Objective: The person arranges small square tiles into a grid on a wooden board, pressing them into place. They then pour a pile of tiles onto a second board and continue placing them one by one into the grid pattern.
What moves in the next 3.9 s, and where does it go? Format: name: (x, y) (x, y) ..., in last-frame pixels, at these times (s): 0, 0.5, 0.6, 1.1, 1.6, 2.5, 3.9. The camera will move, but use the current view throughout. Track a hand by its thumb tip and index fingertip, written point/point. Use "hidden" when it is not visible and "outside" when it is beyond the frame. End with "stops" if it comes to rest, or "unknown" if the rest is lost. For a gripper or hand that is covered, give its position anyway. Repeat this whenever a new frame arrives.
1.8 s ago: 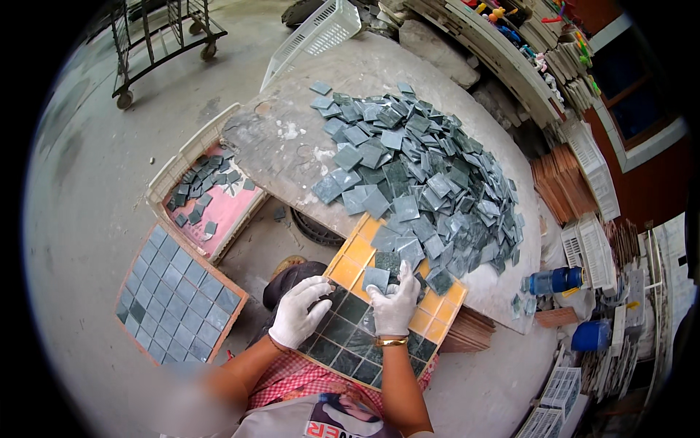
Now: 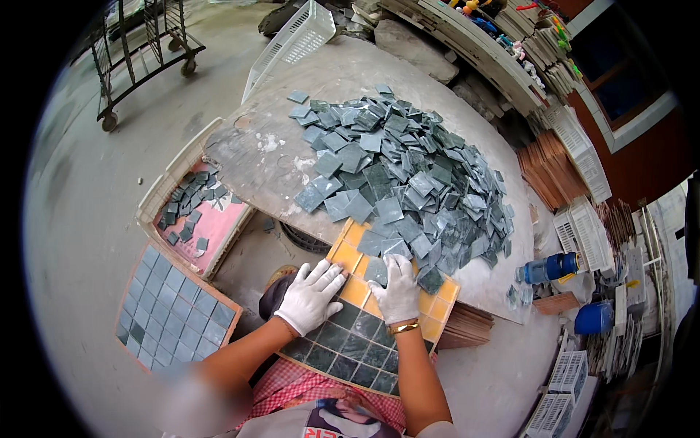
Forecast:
gray-green square tile: (376, 270) (352, 288) (356, 291) hidden hidden hidden hidden
dark green square tile: hidden (403, 299) (396, 297) (393, 303) (369, 299) hidden hidden
dark green square tile: hidden (406, 285) (406, 285) (406, 285) (406, 285) (402, 284) (389, 311)
dark green square tile: (430, 280) (430, 280) (430, 280) (430, 280) (430, 280) (430, 280) (405, 319)
left hand: (339, 306)/(343, 273) (330, 309)/(339, 285) (339, 305)/(351, 282) (348, 303)/(358, 281) (343, 311)/(353, 289) (366, 301)/(373, 288) (371, 321)/(383, 300)
right hand: (371, 284)/(389, 256) (352, 303)/(368, 285) (374, 301)/(391, 286) (380, 315)/(399, 290) (362, 312)/(370, 303) (387, 298)/(405, 277) (394, 330)/(404, 312)

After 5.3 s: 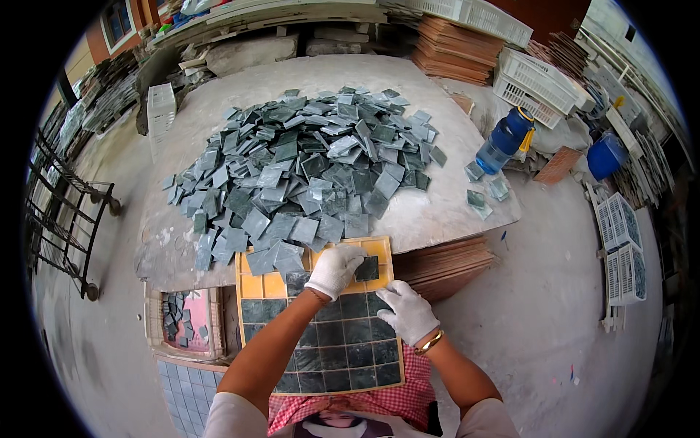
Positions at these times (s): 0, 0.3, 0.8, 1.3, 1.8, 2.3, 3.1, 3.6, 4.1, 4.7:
dark green square tile: (366, 268) (377, 277) stops
gray-green square tile: hidden hidden hidden (337, 225) (379, 247) stops
left hand: (359, 260)/(362, 254) (366, 271)/(370, 259) (378, 316)/(374, 290) (321, 261)/(323, 234) (325, 253)/(324, 222) (353, 275)/(351, 245) (328, 259)/(333, 228) (320, 269)/(318, 245) (370, 298)/(363, 265) (359, 318)/(355, 288)
right hand: (380, 312)/(382, 292) (404, 290)/(405, 275) (382, 253)/(382, 244) (346, 232)/(345, 215) (383, 243)/(380, 232) (403, 242)/(398, 231) (356, 260)/(358, 242) (357, 271)/(360, 262) (390, 240)/(390, 228) (383, 245)/(385, 235)

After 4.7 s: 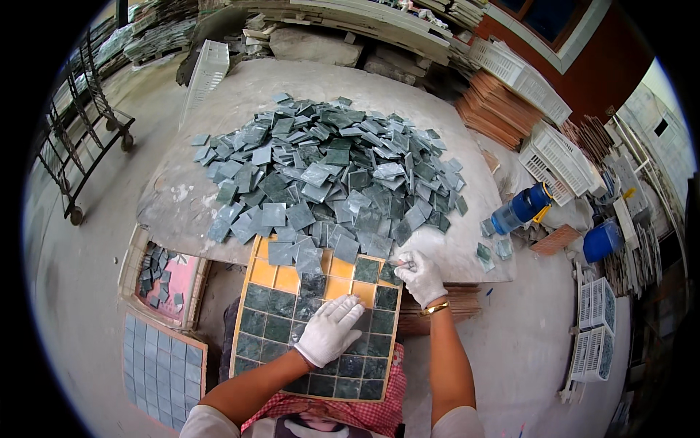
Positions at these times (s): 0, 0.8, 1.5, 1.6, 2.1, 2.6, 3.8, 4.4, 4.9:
gray-green square tile: (392, 273) (223, 281) hidden hidden hidden hidden hidden hidden hidden
dark green square tile: hidden hidden (366, 245) (379, 249) (389, 272) hidden hidden (389, 275) (389, 275)
gray-green square tile: hidden hidden hidden hidden hidden hidden (311, 261) (310, 254) (313, 277)
left hand: (356, 331)/(360, 302) (218, 281)/(223, 278) (188, 286)/(193, 280) (197, 287)/(200, 280) (218, 289)/(220, 285) (280, 328)/(280, 314) (308, 309)/(308, 289) (314, 298)/(308, 270) (299, 293)/(296, 273)
right hand: (394, 270)/(397, 261) (364, 285)/(365, 280) (373, 246)/(373, 236) (387, 247)/(385, 238) (391, 272)/(392, 262) (349, 262)/(356, 239) (371, 245)/(373, 229) (318, 263)/(322, 246) (328, 264)/(334, 260)

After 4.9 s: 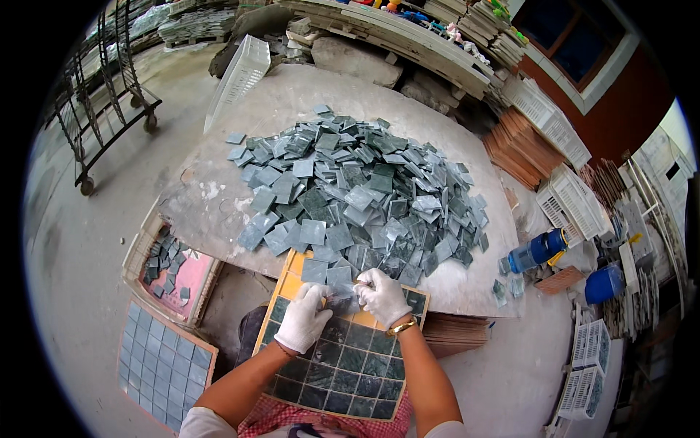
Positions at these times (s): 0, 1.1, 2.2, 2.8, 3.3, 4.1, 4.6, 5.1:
gray-green square tile: (342, 298) (387, 320) (367, 311) hidden hidden hidden hidden hidden
dark green square tile: hidden (340, 280) (340, 280) (346, 278) (345, 272) (345, 272) (355, 296) (349, 301)
left hand: (325, 311)/(326, 292) (357, 325)/(368, 303) (306, 327)/(307, 312) (313, 325)/(312, 315) stops
right hand: (357, 286)/(363, 282) (388, 334)/(392, 316) (367, 326)/(370, 318) (341, 288)/(367, 264) (382, 305)/(384, 294) (360, 281)/(369, 267) (356, 314)/(359, 298) (354, 310)/(355, 288)

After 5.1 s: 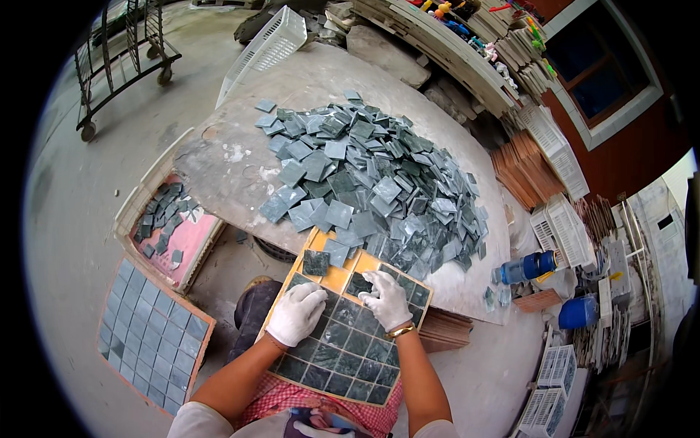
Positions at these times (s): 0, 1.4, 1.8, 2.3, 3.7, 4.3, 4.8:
dark green square tile: (360, 286) (346, 312) hidden hidden hidden hidden hidden
gray-green square tile: hidden (336, 253) (336, 253) (336, 253) (328, 265) (315, 266) (315, 266)
left hand: (322, 305)/(323, 296) (327, 316)/(335, 305) (313, 288)/(313, 266) (316, 283)/(316, 253) (304, 267)/(302, 249) (296, 303)/(297, 285) (329, 339)/(325, 301)
right hand: (361, 295)/(364, 274) (360, 313)/(353, 305) (417, 234)/(426, 225) (381, 247)/(380, 240) (322, 275)/(333, 257) (312, 278)/(323, 267) (339, 250)/(363, 232)

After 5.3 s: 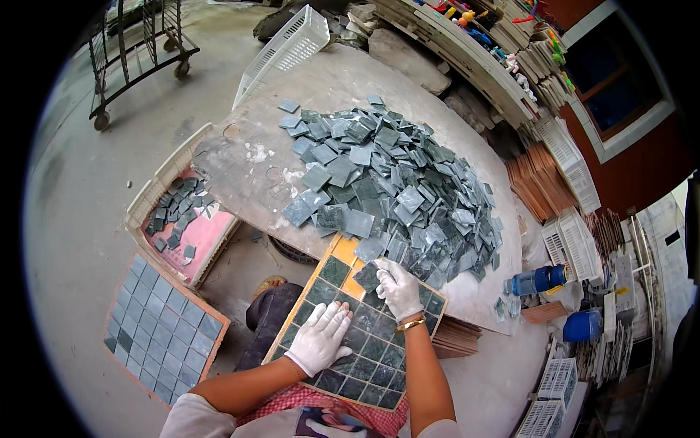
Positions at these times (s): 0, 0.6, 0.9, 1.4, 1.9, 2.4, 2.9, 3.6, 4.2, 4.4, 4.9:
dark green square tile: (369, 277) (358, 285) (356, 286) (356, 286) (356, 286) (356, 286) (356, 286) hidden hidden hidden hidden
gray-green square tile: (370, 250) (368, 251) (369, 245) (343, 253) (353, 252) (347, 250) stops
gray-green square tile: (358, 223) (358, 223) (358, 223) (358, 223) (380, 234) (366, 270) (368, 267) stops
dark green square tile: hidden hidden hidden hidden hidden hidden hidden hidden (378, 241) (376, 240) (388, 281)
left hand: (349, 351)/(348, 314) (343, 299)/(348, 269) (336, 284)/(341, 260) (337, 282)/(343, 266) (341, 264)/(347, 255) (335, 277)/(343, 264) (336, 277)/(343, 264) (346, 292)/(356, 274) stops
right hand: (378, 271)/(375, 264) (365, 273)/(376, 254) (367, 258)/(376, 242) (359, 246)/(364, 226) (369, 249)/(383, 223) (359, 284)/(369, 265) (372, 261)/(373, 254) (364, 253)/(377, 242) (391, 229)/(405, 215) (369, 246)/(380, 230) (391, 270)/(390, 265)

